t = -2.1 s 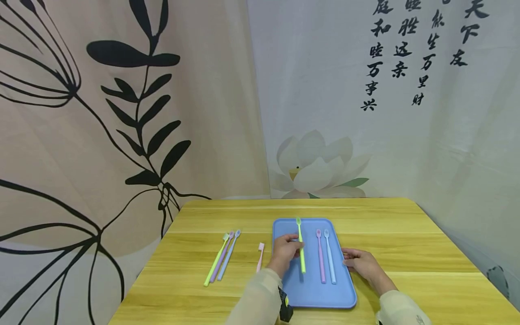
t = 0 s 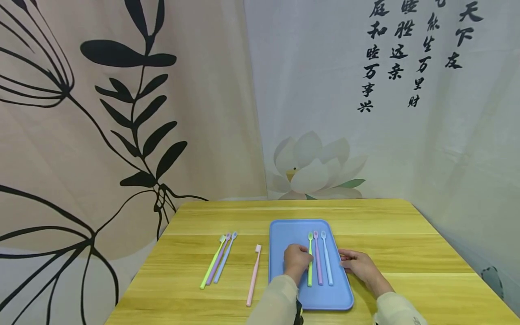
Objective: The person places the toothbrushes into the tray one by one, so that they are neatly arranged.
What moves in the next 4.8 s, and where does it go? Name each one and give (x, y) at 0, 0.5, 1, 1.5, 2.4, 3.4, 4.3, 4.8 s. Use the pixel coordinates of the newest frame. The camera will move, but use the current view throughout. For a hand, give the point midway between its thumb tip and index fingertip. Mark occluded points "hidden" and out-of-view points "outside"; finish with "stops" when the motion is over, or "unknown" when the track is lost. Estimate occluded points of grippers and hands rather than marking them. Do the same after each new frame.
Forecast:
left hand: (305, 254) (304, 252) (297, 243) (280, 232) (254, 237) (249, 263) (251, 271) (251, 272)

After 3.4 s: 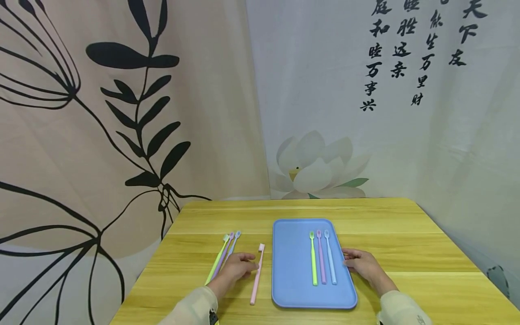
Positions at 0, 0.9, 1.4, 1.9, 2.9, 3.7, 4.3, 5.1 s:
pink toothbrush: (258, 274) (258, 274) (257, 272) (257, 271) (266, 248) (276, 242) (286, 242) (296, 247)
left hand: (252, 262) (254, 270) (254, 270) (253, 267) (262, 246) (273, 239) (283, 239) (294, 244)

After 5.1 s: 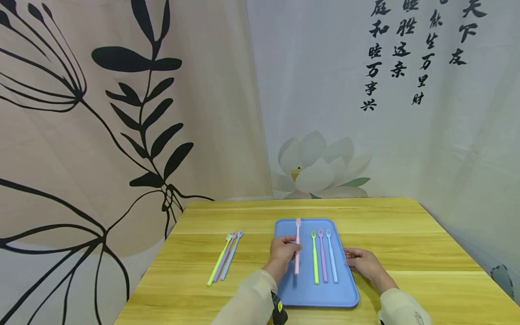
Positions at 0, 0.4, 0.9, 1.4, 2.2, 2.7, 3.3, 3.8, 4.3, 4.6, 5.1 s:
pink toothbrush: (297, 246) (302, 250) (304, 253) (307, 257) stops
left hand: (295, 243) (299, 247) (301, 250) (302, 253) (301, 255) (300, 249) (291, 241) (283, 239) (273, 236) (265, 232) (245, 228)

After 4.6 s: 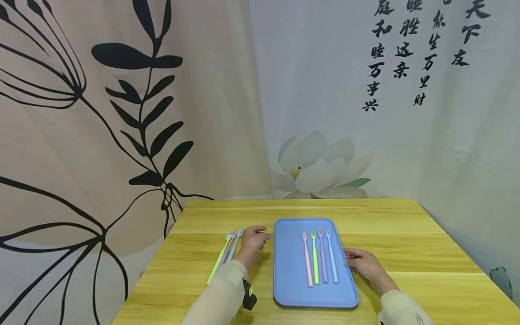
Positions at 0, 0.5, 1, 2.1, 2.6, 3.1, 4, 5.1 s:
green toothbrush: (219, 259) (219, 259) (219, 259) (219, 259) (219, 259) (219, 258) (218, 257) (217, 241)
left hand: (265, 232) (245, 228) (225, 230) (214, 249) (215, 253) (214, 253) (215, 254) (214, 236)

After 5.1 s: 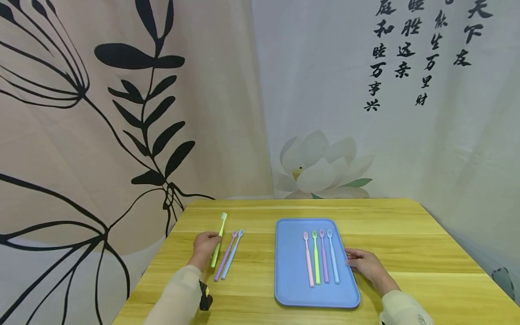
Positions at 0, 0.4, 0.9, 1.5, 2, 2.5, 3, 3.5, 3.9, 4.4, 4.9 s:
green toothbrush: (219, 240) (228, 236) (240, 233) (254, 234) (266, 236) (280, 240) (291, 245) (298, 252) (300, 255) (301, 258) (302, 260)
left hand: (215, 236) (224, 233) (237, 229) (251, 230) (262, 232) (277, 235) (288, 241) (295, 248) (296, 251) (297, 254) (297, 256)

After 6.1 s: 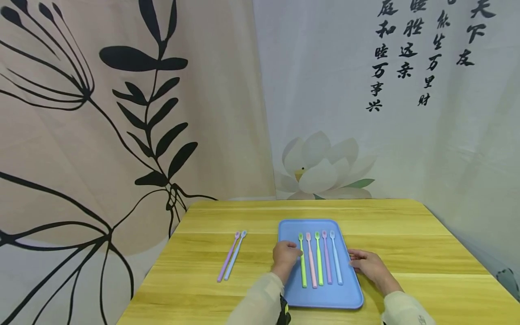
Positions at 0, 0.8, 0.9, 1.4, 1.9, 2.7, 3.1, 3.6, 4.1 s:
left hand: (294, 250) (279, 236) (276, 234) (259, 227) (240, 227) (221, 237) (221, 243) (224, 249) (225, 251)

